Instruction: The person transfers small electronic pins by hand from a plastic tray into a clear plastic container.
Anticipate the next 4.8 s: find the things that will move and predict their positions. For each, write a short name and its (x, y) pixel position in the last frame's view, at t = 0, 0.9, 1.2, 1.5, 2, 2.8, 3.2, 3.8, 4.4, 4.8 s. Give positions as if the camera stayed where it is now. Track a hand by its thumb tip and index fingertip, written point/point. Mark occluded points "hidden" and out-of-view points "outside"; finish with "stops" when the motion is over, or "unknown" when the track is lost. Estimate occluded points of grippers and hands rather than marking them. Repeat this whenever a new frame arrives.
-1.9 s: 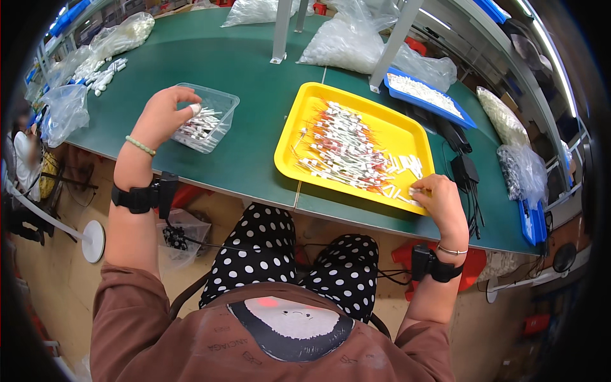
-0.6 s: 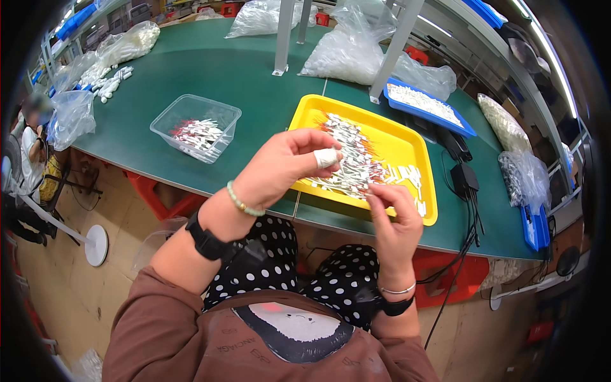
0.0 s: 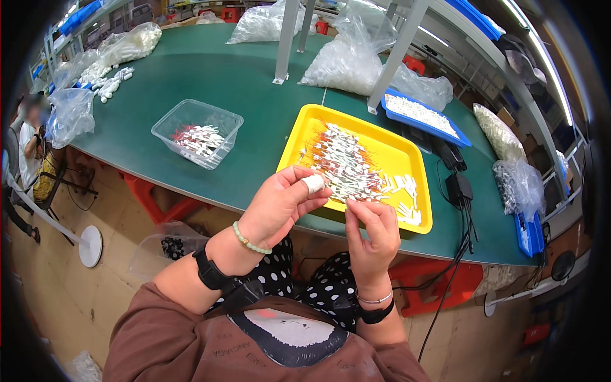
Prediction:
small wired electronic pin: (332, 195) (335, 208) (336, 213) (298, 172) hidden hidden hidden hidden hidden hidden
small wired electronic pin: hidden hidden hidden hidden hidden hidden (308, 162) (325, 191) (325, 196) (325, 199)
left hand: (316, 177)/(318, 174) (325, 196)/(326, 203) (329, 200)/(326, 208) (287, 164)/(287, 166) (239, 123)/(243, 114) (295, 170)/(311, 164) (295, 166)/(302, 159) (308, 193)/(316, 183) (310, 198)/(313, 190) (310, 200)/(314, 192)
right hand: (346, 213)/(351, 202) (344, 217)/(345, 211) (340, 221)/(344, 216) (379, 198)/(383, 190) (394, 212)/(399, 206) (410, 210)/(412, 208) (408, 199)/(407, 195) (357, 206)/(357, 194) (357, 211)/(355, 200) (356, 213)/(353, 202)

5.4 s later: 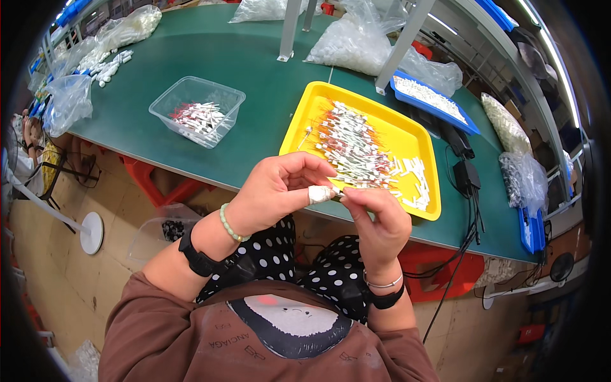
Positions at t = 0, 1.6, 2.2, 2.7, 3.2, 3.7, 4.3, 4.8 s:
clear plastic container: (197, 112) (193, 109) (185, 107) stops
small wired electronic pin: hidden hidden hidden (329, 153) (339, 181) (338, 193) (334, 196) hidden
left hand: (326, 192)/(332, 174) (201, 93)/(205, 80) (307, 158)/(313, 154) (312, 159)/(322, 150) (315, 187)/(330, 178) (316, 197)/(329, 189) (315, 199)/(322, 192) (177, 96)/(183, 88)
right hand: (346, 200)/(351, 191) (411, 183)/(409, 174) (414, 183)/(415, 181) (418, 183)/(418, 182) (372, 196)/(371, 183) (356, 204)/(352, 194) (341, 205)/(345, 195) (410, 193)/(412, 179)

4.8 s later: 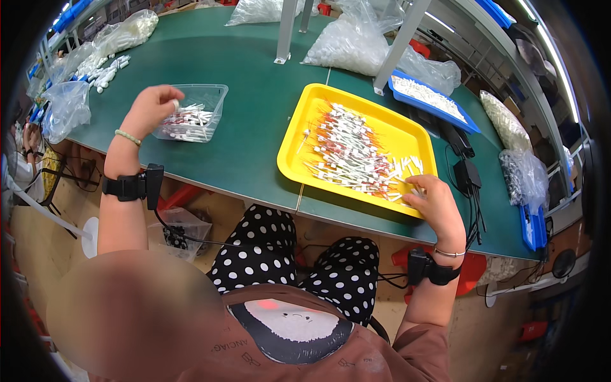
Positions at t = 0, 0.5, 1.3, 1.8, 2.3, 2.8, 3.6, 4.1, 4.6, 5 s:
small wired electronic pin: hidden hidden (324, 164) (334, 193) (336, 200) (326, 201) hidden hidden hidden hidden
left hand: (175, 101)/(181, 92) (313, 154)/(324, 148) (313, 168)/(318, 160) (319, 197)/(324, 190) (317, 202)/(332, 192) (315, 205)/(323, 193) (190, 109)/(210, 108) (200, 107)/(213, 104) (186, 113)/(182, 117) (189, 139)/(199, 128)
right hand: (410, 194)/(413, 181) (400, 186)/(402, 178) (400, 184)/(400, 179) (364, 204)/(363, 196) (351, 209)/(351, 199) (335, 210)/(343, 196) (415, 185)/(416, 178) (414, 185)/(414, 181) stops

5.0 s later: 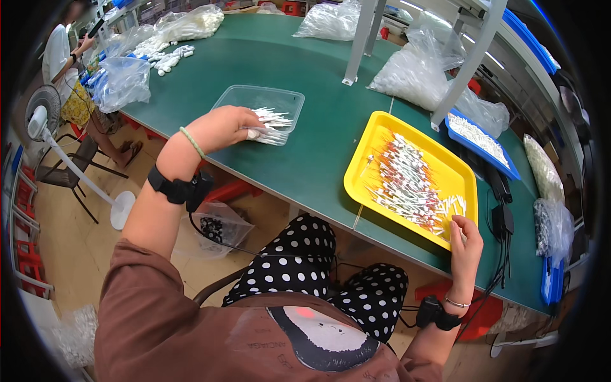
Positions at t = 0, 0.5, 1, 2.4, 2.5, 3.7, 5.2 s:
clear plastic container: (259, 114) (298, 127) stops
small wired electronic pin: hidden hidden hidden (356, 133) (362, 127) (394, 212) hidden
left hand: (254, 141)/(264, 132) (352, 168)/(363, 160) (364, 165)/(368, 160) (345, 145)/(338, 134) (347, 143)/(340, 134) (390, 217)/(397, 198) (356, 174)/(368, 164)
right hand: (454, 225)/(456, 220) (444, 228)/(452, 218) (451, 224)/(451, 221) (451, 216)/(452, 214) (452, 215)/(453, 213) (402, 225)/(407, 220) (453, 230)/(456, 226)

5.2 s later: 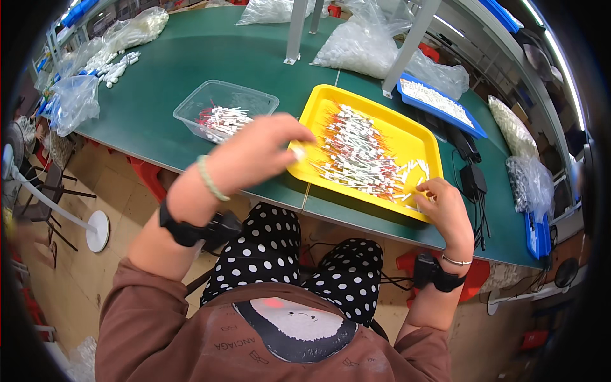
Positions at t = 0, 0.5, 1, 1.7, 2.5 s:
small white sleeve: hidden hidden (407, 184) (384, 202) (381, 205)
left hand: (298, 151)/(310, 138) (323, 171)/(326, 164) (336, 184)/(339, 177) (332, 194)/(337, 183) (326, 200)/(335, 187)
right hand: (419, 196)/(422, 191) (417, 198)/(419, 193) (409, 192)/(411, 186) (387, 212)/(388, 203) (384, 214)/(385, 206)

